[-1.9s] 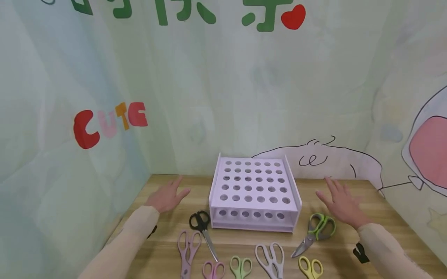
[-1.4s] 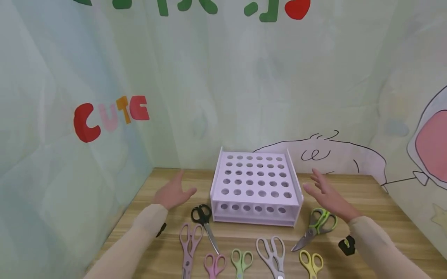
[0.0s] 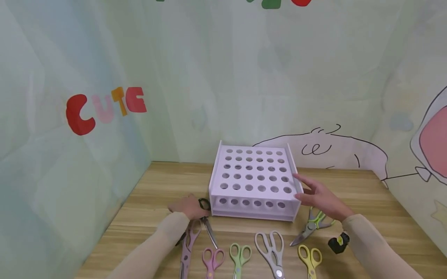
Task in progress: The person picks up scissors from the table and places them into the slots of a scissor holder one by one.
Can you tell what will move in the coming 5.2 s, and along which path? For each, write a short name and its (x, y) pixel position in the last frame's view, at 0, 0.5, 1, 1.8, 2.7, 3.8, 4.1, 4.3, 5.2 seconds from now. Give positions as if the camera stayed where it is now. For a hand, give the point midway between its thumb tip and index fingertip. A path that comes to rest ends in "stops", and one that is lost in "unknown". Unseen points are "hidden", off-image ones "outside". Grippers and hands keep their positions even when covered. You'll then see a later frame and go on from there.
black-handled scissors: (205, 219) (204, 218) (201, 215) (200, 208) (196, 192) (187, 166) (191, 161) (194, 158) (206, 152)
left hand: (194, 207) (195, 210) (194, 202) (193, 196) (185, 180) (174, 154) (177, 148) (179, 145) (193, 140)

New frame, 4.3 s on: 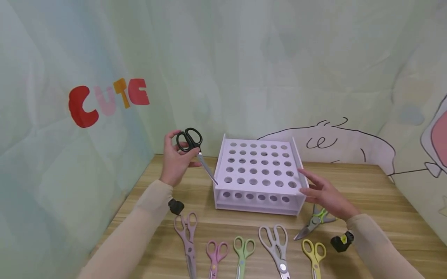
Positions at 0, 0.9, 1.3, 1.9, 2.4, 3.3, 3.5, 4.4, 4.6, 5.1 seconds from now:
black-handled scissors: (198, 153) (210, 146) (214, 150) (219, 155) (221, 159) (225, 164) (225, 166) (228, 170) stops
left hand: (183, 139) (197, 134) (202, 137) (208, 142) (212, 147) (217, 155) (218, 157) (222, 166) stops

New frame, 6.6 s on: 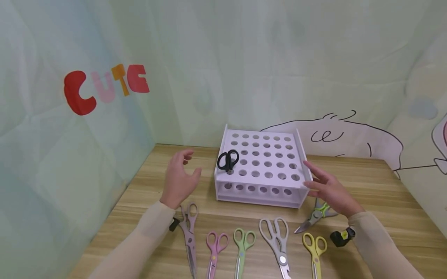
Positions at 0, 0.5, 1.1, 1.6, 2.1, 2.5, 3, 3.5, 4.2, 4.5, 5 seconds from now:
large dusty-pink kitchen scissors: (189, 235) (189, 235) (189, 235) (189, 235) (190, 234) (188, 234) (186, 235) (187, 230) (187, 215) (188, 205) (192, 189)
left hand: (190, 160) (180, 172) (177, 191) (180, 204) (180, 209) (181, 208) (181, 205) (182, 203) (182, 188) (181, 177) (181, 163)

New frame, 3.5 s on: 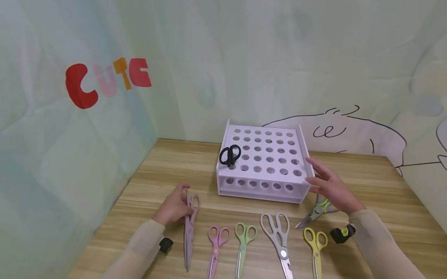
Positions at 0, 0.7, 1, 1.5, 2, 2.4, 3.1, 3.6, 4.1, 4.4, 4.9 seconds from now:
large dusty-pink kitchen scissors: (189, 225) (189, 209) (190, 200) (194, 184) (203, 170) (212, 163) (227, 151) (238, 143) (245, 142) (249, 145) (253, 149)
left hand: (184, 198) (184, 183) (183, 172) (183, 158) (189, 146) (195, 138) (209, 126) (218, 119) (230, 118) (237, 121) (243, 127)

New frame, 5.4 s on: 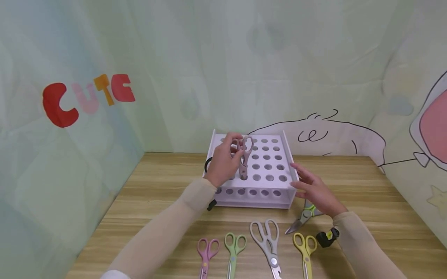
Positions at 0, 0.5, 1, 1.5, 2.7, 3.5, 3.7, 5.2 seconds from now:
left hand: (234, 144) (238, 148) (238, 149) (235, 144) (205, 167) (203, 204) (203, 221) (202, 242)

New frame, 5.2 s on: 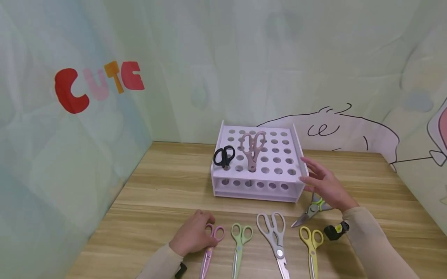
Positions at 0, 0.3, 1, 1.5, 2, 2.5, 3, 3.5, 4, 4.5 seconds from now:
small bright pink scissors: (210, 248) (209, 247) (209, 245) (209, 244) (210, 233) (215, 217) (223, 202) (232, 189) (243, 174) (255, 160)
left hand: (209, 231) (209, 232) (210, 230) (210, 229) (210, 216) (212, 199) (217, 184) (225, 172) (235, 158) (244, 147)

